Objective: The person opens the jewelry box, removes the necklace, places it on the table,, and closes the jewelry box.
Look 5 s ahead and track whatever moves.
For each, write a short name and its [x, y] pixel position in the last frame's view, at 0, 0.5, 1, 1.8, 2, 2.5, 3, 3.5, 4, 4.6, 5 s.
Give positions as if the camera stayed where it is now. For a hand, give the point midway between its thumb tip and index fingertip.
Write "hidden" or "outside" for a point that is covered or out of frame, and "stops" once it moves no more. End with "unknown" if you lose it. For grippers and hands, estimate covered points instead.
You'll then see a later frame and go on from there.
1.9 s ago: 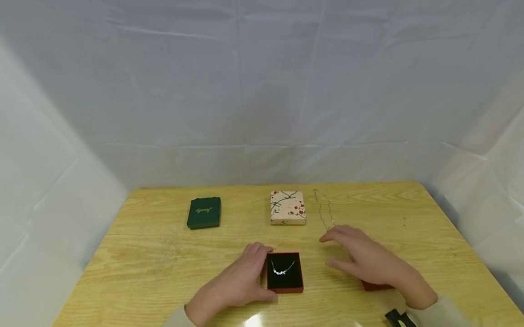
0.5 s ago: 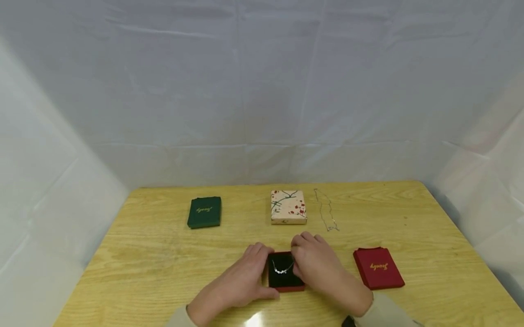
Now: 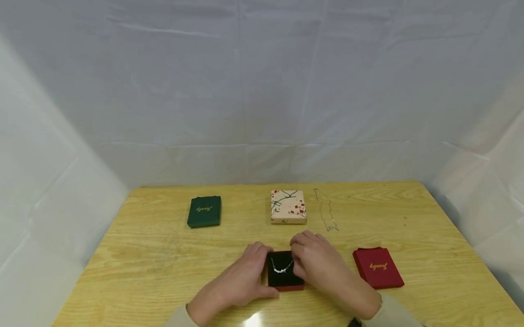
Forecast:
silver pendant necklace: [282, 270] [282, 272] [282, 273] [284, 262] [284, 261] [284, 258] [284, 257] [282, 254] stops
black velvet insert pad: [285, 269] [284, 269] [285, 269] [285, 261] [286, 259] [286, 256] stops
left hand: [271, 267] [270, 267] [270, 268] [270, 263] [268, 256] [267, 253] stops
right hand: [289, 258] [289, 262] [285, 257] [287, 242] [286, 240] [288, 235] [288, 234] [285, 240] [276, 254] stops

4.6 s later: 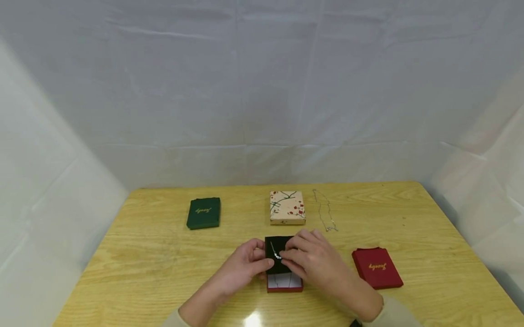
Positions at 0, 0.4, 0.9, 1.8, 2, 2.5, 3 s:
silver pendant necklace: [278, 255] [278, 254] [279, 243] [276, 233] [275, 231] [280, 233] [288, 233]
right hand: [274, 257] [275, 255] [277, 243] [269, 230] [269, 229] [274, 231] [282, 229]

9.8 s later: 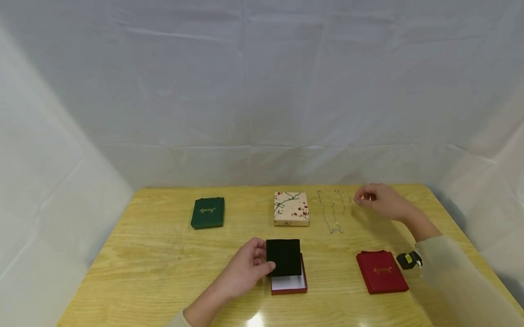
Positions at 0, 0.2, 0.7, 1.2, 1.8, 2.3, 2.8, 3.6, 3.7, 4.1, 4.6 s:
silver pendant necklace: [348, 201] [347, 205] [348, 212] stops
black velvet insert pad: [283, 258] [283, 258] [284, 258] [283, 258] [283, 257] [281, 254] [282, 254] [288, 255] [289, 256] [291, 255] [296, 257]
right hand: [346, 201] [346, 208] [344, 224] [342, 230] [342, 228] [336, 218] [312, 228] [287, 252] [286, 254] [287, 254] [292, 256]

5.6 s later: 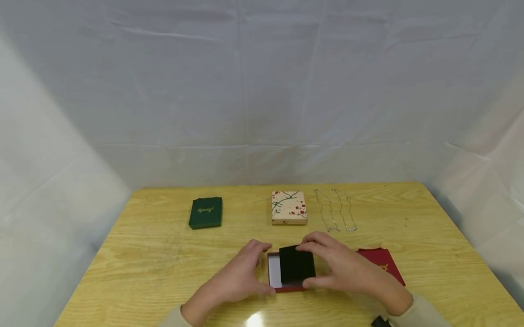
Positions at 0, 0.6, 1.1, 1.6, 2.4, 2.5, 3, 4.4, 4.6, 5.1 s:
black velvet insert pad: [297, 263] [296, 268] [291, 270] [288, 270] stops
right hand: [291, 263] [289, 265] [284, 268] [280, 270] [280, 271] [280, 268] [281, 268] [293, 260] [303, 256] [325, 252]

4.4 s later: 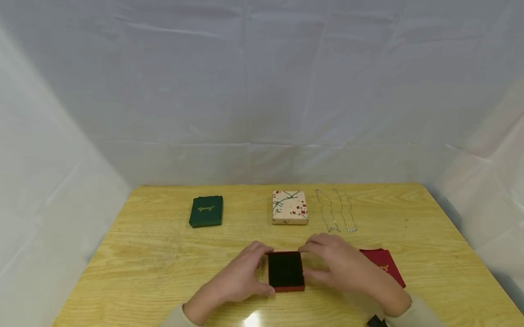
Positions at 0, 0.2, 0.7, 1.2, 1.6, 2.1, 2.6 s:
right hand: [294, 260] [304, 256] [326, 252] [346, 260] [358, 266] [363, 267] [358, 265]

